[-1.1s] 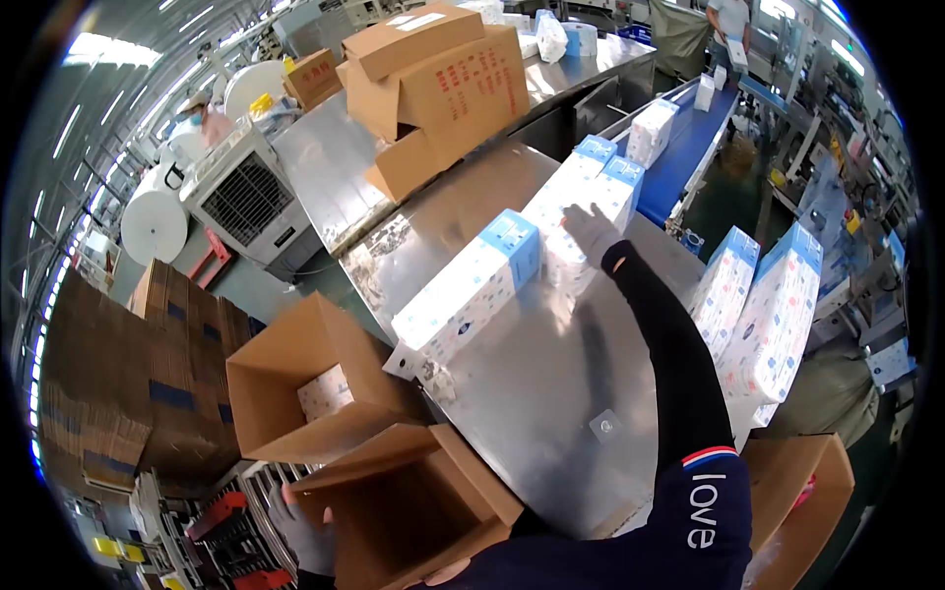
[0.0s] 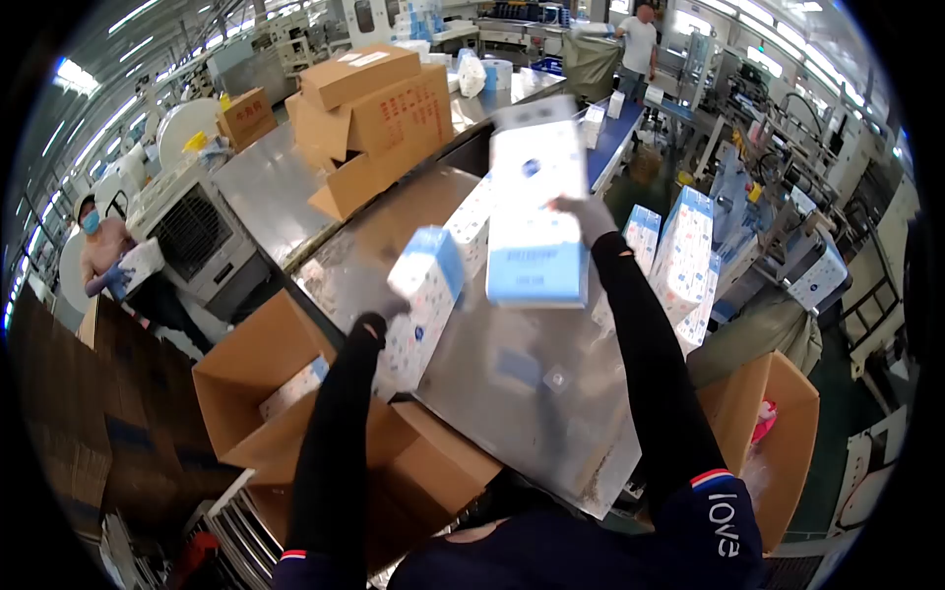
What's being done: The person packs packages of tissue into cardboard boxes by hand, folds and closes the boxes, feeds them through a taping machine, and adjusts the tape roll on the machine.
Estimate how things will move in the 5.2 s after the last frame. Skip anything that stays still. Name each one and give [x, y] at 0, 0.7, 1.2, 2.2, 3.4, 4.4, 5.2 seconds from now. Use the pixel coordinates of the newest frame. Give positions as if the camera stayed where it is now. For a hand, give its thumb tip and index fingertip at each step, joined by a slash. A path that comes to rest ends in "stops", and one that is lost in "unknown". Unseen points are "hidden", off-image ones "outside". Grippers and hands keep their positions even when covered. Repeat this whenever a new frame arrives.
white and blue tissue pack: [421, 302] [414, 512] [418, 478] [429, 461] hidden hidden hidden
white and blue tissue pack: [537, 209] [323, 500] [403, 481] stops
white and blue tissue pack: [471, 224] [471, 224] [471, 224] [404, 286] [424, 511] [408, 501] [408, 501]
white and blue tissue pack: [592, 125] [592, 125] [592, 125] [502, 190] [368, 463] [381, 451] [392, 441]
left hand: [407, 308]/[391, 287] [394, 544]/[380, 529] [382, 484]/[379, 478] [410, 308]/[395, 273] [433, 533]/[409, 500] [368, 479]/[363, 473] [395, 459]/[377, 455]
right hand: [554, 208]/[556, 198] [348, 496]/[319, 468] [411, 349]/[395, 351] [472, 229]/[493, 211] [381, 457]/[372, 451] [468, 436]/[460, 417] [563, 369]/[567, 358]

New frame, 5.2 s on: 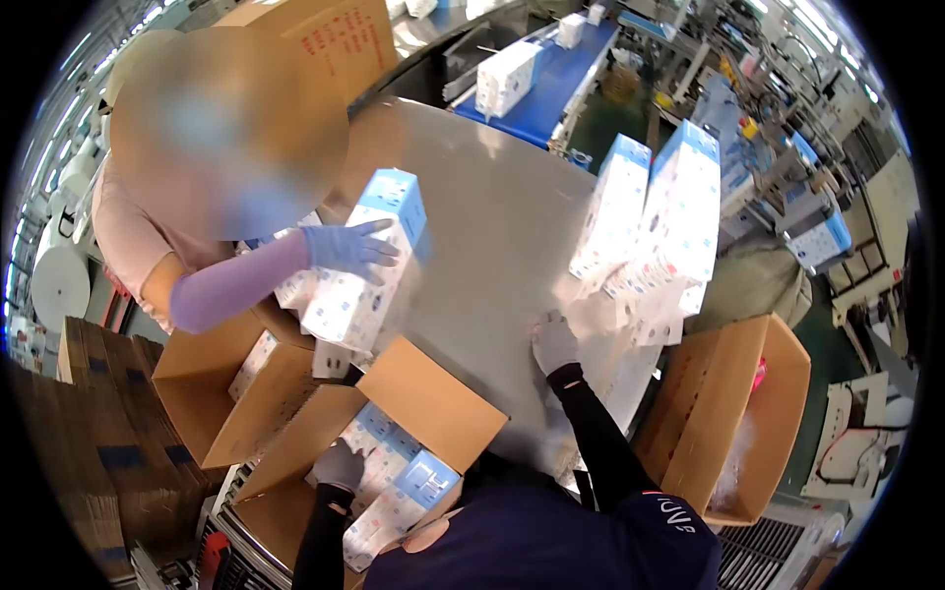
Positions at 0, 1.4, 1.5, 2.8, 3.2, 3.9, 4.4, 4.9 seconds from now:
open cardboard box: [369, 465] [339, 510] [347, 495] [361, 484] [361, 484] [361, 484] [361, 484] [344, 502]
white and blue tissue pack: [354, 438] [318, 441] [318, 441] [318, 441] [318, 441] hidden hidden hidden
white and blue tissue pack: [508, 78] [508, 78] [508, 78] [380, 242] [301, 342] [353, 505] [382, 469] [346, 500]
white and blue tissue pack: [570, 29] [570, 29] [570, 29] [415, 154] [467, 187] [273, 506] [316, 474] [285, 485]
left hand: [362, 452]/[343, 449] [387, 443]/[385, 438] [399, 433]/[396, 429] [391, 293]/[377, 250] [319, 353]/[292, 307] [374, 509]/[349, 488] [376, 501]/[363, 487] [293, 555]/[269, 551]
right hand: [536, 335]/[541, 321] [415, 439]/[417, 434] [404, 258]/[405, 242] [398, 184]/[395, 140] [471, 186]/[470, 186] [306, 488]/[287, 481] [297, 509]/[285, 497] [325, 478]/[296, 465]

